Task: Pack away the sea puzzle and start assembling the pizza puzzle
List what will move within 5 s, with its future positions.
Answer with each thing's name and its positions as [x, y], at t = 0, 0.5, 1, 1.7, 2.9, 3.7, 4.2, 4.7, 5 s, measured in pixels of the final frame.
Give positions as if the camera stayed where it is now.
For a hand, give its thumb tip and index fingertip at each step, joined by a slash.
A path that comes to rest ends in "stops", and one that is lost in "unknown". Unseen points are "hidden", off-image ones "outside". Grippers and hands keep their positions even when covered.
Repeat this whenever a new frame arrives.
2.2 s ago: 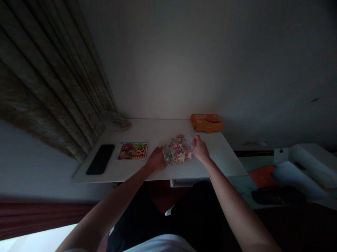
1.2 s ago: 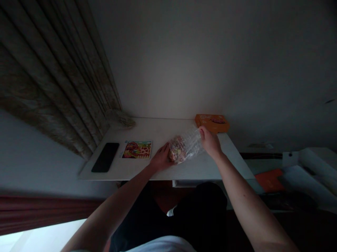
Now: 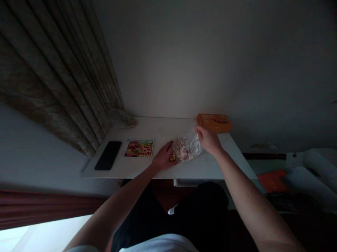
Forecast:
clear plastic bag: [188, 145] [192, 144] [198, 142] [207, 136] [222, 139] [159, 115] [133, 113] [117, 111] [116, 108]
left hand: [177, 162]/[175, 144] [177, 161]/[177, 146] [178, 159]/[178, 146] [181, 152]/[179, 143] [196, 157]/[200, 158] [172, 129]/[167, 135] unknown
right hand: [197, 131]/[192, 131] [202, 131]/[197, 130] [204, 130]/[199, 130] [215, 128]/[211, 129] [231, 131]/[233, 136] [201, 134]/[200, 134] [200, 143]/[199, 144] stops

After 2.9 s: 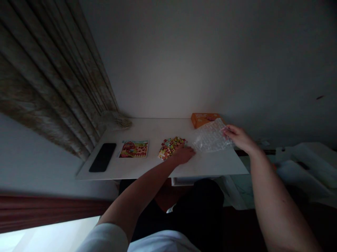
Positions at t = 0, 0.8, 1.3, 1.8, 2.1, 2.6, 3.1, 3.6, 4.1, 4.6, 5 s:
clear plastic bag: [212, 137] [150, 116] [126, 115] [111, 114] [109, 111] [107, 105] [116, 111] [114, 117] [116, 116] [116, 119] [116, 119]
left hand: [190, 156]/[195, 156] [163, 129]/[159, 135] unknown
right hand: [221, 129]/[223, 133] [193, 133]/[193, 133] [194, 142]/[193, 142] [194, 140]/[194, 142] [193, 140]/[194, 142] [192, 140]/[193, 142] [192, 140]/[193, 142] [192, 141]/[193, 142] [190, 141]/[193, 142] [190, 142]/[192, 141] [174, 152]/[175, 143]

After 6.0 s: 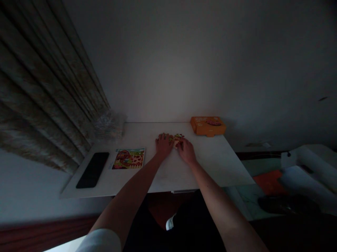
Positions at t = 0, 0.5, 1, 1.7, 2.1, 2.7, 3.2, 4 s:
left hand: [172, 140]/[169, 134] [177, 158]/[179, 148] [172, 166]/[174, 156] [167, 152]/[173, 146] [169, 158]/[171, 152] [171, 157]/[170, 148] [169, 141]/[171, 135] [162, 136]/[163, 133]
right hand: [179, 144]/[178, 140] [182, 141]/[182, 139] [177, 143]/[177, 139] [171, 162]/[173, 152] [176, 154]/[177, 146] [175, 147]/[175, 139] [178, 144]/[173, 138] [180, 141]/[181, 135]

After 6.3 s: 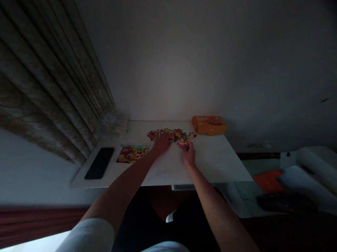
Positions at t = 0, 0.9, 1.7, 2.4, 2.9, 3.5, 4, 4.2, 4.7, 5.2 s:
red corner puzzle piece: hidden [167, 146] [163, 160] [163, 161] [163, 161] [164, 161] [164, 164] [164, 164] [161, 165] [161, 165]
pink-red edge puzzle piece: [183, 145] [184, 144] [179, 146] [172, 152] [169, 160] [169, 161] [170, 165] stops
left hand: [170, 142]/[171, 135] [168, 151]/[169, 140] [157, 165]/[165, 161] [159, 167]/[165, 162] [159, 168]/[164, 164] [161, 170]/[168, 164] [163, 173]/[168, 169] [164, 174]/[168, 170] [177, 139]/[176, 134] [177, 138]/[177, 132]
right hand: [184, 143]/[184, 142] [185, 142]/[184, 142] [180, 144]/[180, 144] [173, 151]/[174, 151] [170, 159]/[169, 157] [168, 159]/[171, 158] [183, 146]/[187, 140] [185, 145]/[186, 140] [187, 143]/[188, 141] [187, 143]/[188, 141]

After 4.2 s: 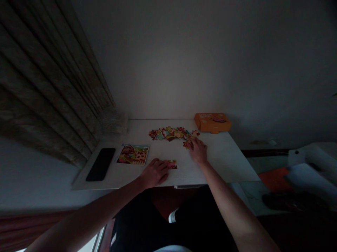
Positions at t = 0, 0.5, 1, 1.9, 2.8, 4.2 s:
left hand: [167, 174]/[171, 170] [180, 138]/[178, 132] [180, 136]/[179, 130] [163, 156]/[170, 155] [170, 182]/[172, 169] [167, 173]/[169, 164]
right hand: [188, 143]/[189, 139] [190, 142]/[191, 139] [190, 142]/[191, 140] [171, 151]/[169, 146] [166, 155]/[167, 151] [186, 147]/[187, 143]

